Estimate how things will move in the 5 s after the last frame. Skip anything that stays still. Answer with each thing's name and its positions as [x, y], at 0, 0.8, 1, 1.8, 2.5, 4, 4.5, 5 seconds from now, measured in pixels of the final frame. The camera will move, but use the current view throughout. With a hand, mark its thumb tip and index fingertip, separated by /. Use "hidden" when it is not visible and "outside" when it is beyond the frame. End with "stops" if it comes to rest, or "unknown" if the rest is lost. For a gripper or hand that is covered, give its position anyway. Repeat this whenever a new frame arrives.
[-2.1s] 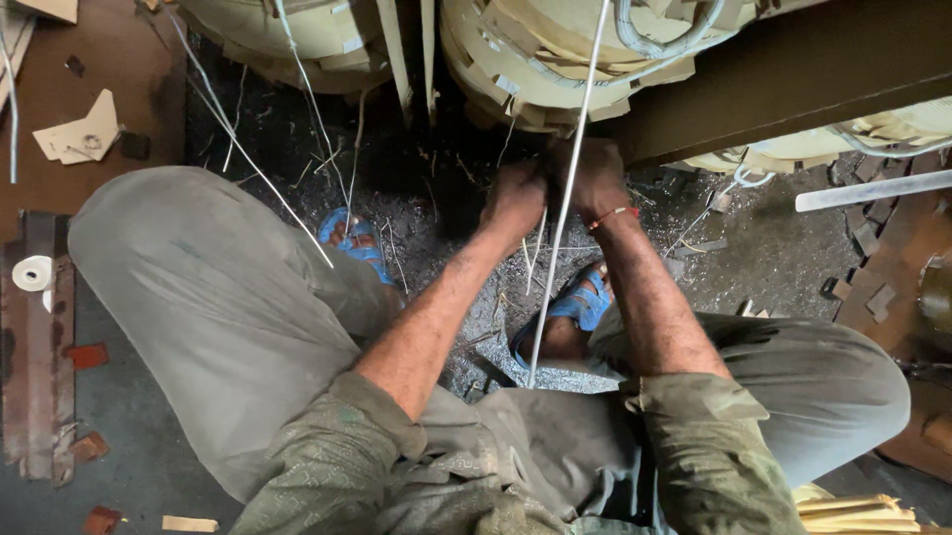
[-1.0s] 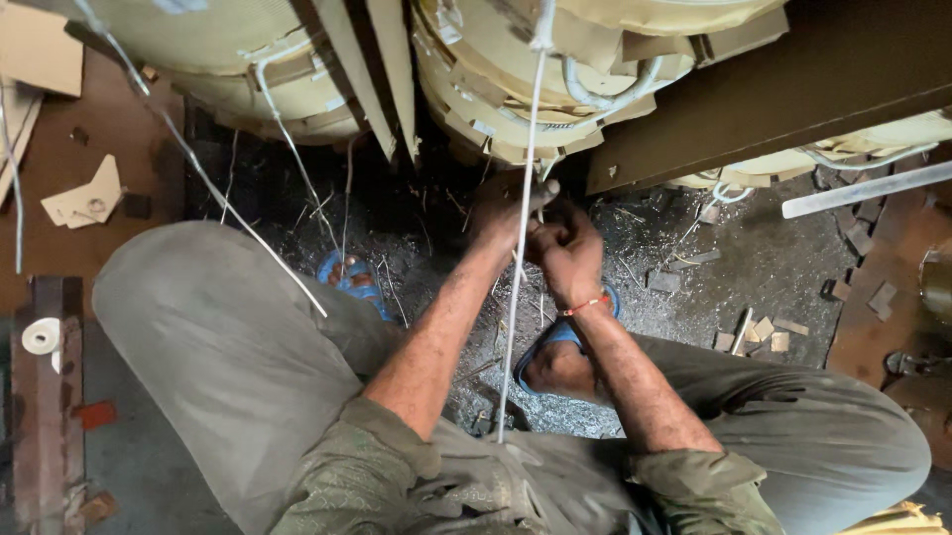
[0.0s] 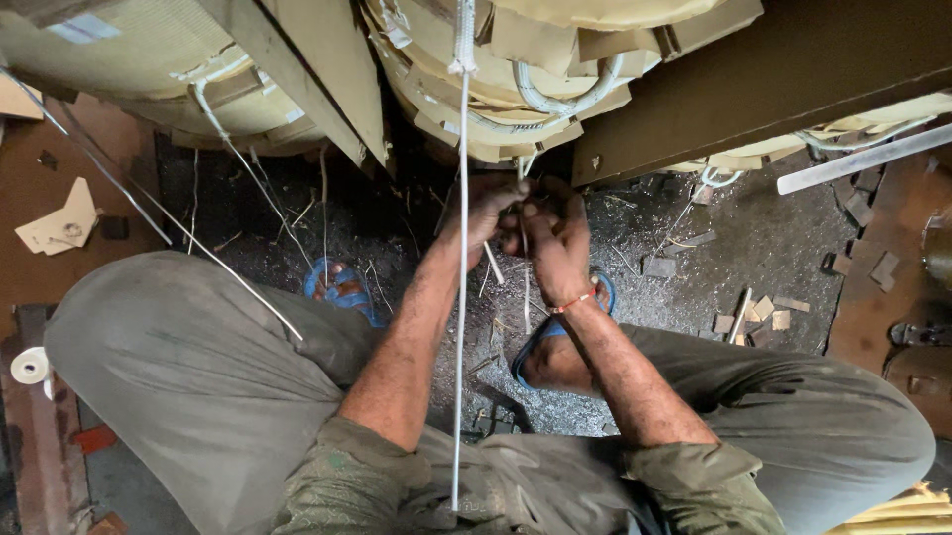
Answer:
short white insulating sleeve: [491, 260] [508, 250] [489, 263] [500, 250] [493, 266] [506, 258] [424, 301] [424, 279]
white-sleeved coil lead wire: [524, 230] [525, 233] [520, 238] [517, 233] [512, 223] [509, 209] [523, 209] [523, 209]
left hand: [523, 190]/[523, 199] [531, 173]/[524, 159] [519, 191]/[527, 190] [519, 176]/[522, 185] [511, 200]/[521, 205] [507, 181]/[512, 181] [426, 233]/[445, 216] [421, 239]/[429, 215]
right hand: [526, 216]/[544, 186] [524, 247]/[521, 253] [517, 266]/[512, 281] [511, 273]/[512, 281] [513, 278]/[515, 278] [508, 276]/[519, 268] [433, 346]/[439, 335] [433, 316]/[434, 315]

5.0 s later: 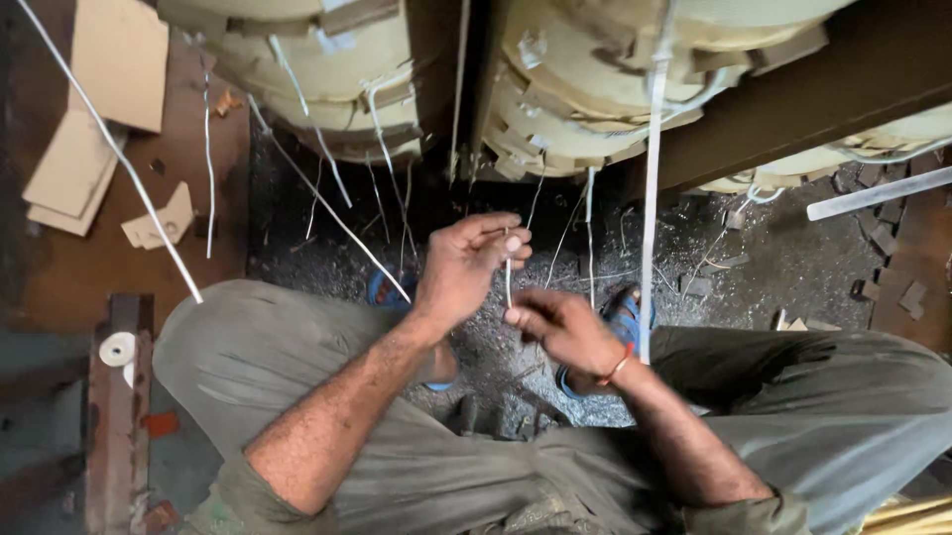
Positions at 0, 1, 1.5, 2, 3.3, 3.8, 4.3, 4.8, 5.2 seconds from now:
short white insulating sleeve: [509, 276] [519, 248] [508, 281] [508, 290] [557, 244] [577, 243] [579, 250] [567, 238] [565, 230]
thin bare coil lead wire: [534, 202] [513, 212] [527, 212] [525, 212] [568, 187] [578, 187] [579, 202] [569, 197] [566, 194]
left hand: [510, 239]/[516, 218] [512, 257]/[517, 231] [525, 261]/[513, 225] [525, 255]/[508, 222] [567, 218]/[560, 224] [576, 218]/[574, 218] [583, 228]/[583, 241] [573, 220]/[576, 234] [562, 213]/[573, 214]
right hand: [517, 310]/[514, 311] [532, 215]/[526, 211] [530, 226]/[526, 218] [530, 226]/[524, 219] [580, 186]/[589, 175] [582, 175]/[580, 164] [574, 159]/[569, 156] [583, 185]/[574, 178] [576, 205]/[566, 190]

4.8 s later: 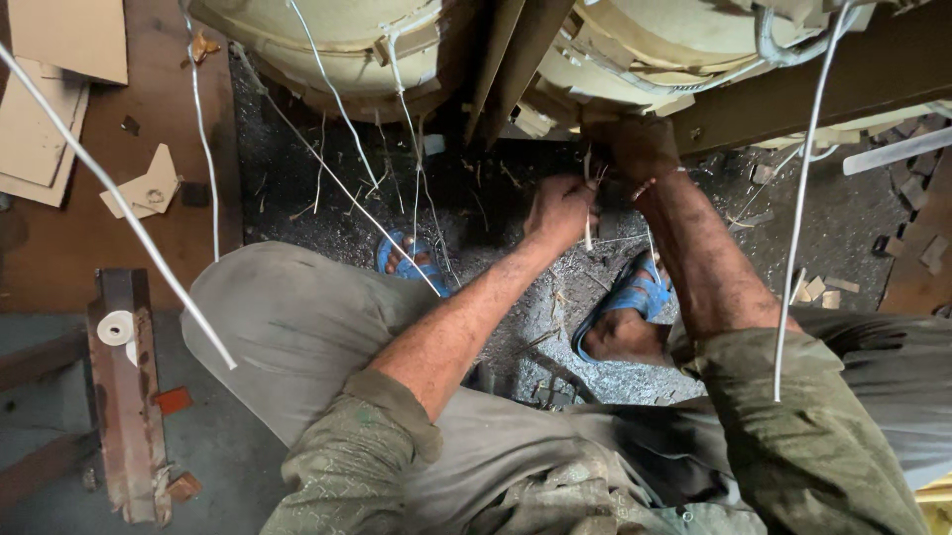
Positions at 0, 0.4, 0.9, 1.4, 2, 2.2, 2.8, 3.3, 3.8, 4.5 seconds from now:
short white insulating sleeve: [588, 204] [585, 195] [578, 190] [584, 197] [573, 194] [571, 194] [567, 201] [555, 215] [551, 210] [559, 201]
thin bare coil lead wire: [588, 158] [586, 155] hidden hidden hidden hidden hidden hidden hidden [564, 228]
left hand: [595, 184]/[597, 199] [583, 176]/[595, 178] [578, 158]/[589, 166] [584, 151]/[593, 166] [576, 158]/[581, 151] [571, 166]/[575, 155] [560, 179]/[563, 165] [573, 180]/[569, 171] [569, 187]/[565, 184] [567, 176]/[568, 174]
right hand: [603, 145]/[594, 137] [596, 167]/[585, 151] [594, 151]/[584, 136] [597, 145]/[584, 142] [615, 166]/[604, 148] [617, 178]/[602, 144] [620, 192]/[613, 159] [580, 266]/[572, 255] [564, 257]/[548, 264] [574, 245]/[566, 251]

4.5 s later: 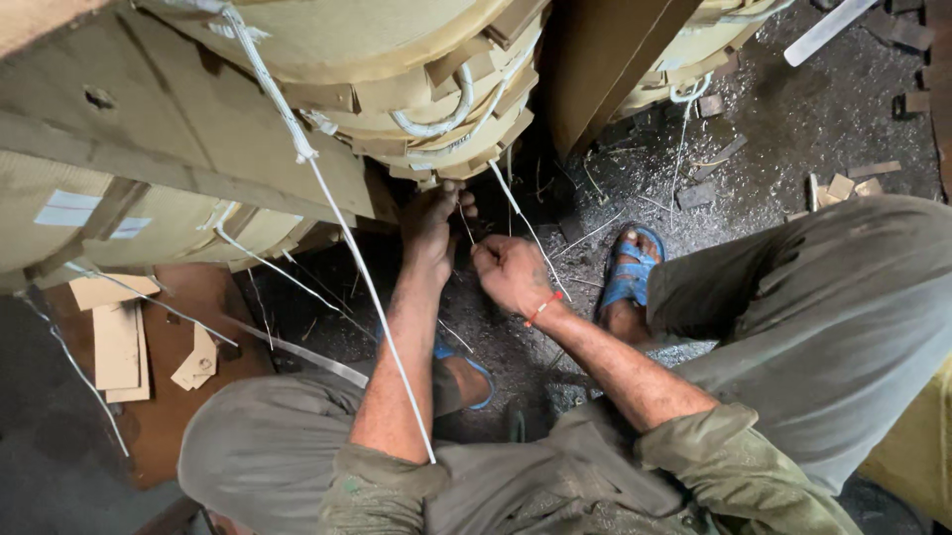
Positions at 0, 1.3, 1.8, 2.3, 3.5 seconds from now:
short white insulating sleeve: [460, 211] [477, 222] [457, 194] stops
white-sleeved coil lead wire: [524, 217] [524, 217] [466, 229] [472, 195] [482, 195]
left hand: [451, 187]/[456, 183] [462, 200]/[464, 190] [469, 200]/[465, 188] [464, 197]/[458, 193] [475, 195]/[468, 188]
right hand: [476, 249]/[479, 255] [495, 184]/[502, 171] [488, 183]/[485, 187] [480, 184]/[479, 190] [489, 171]/[484, 172]

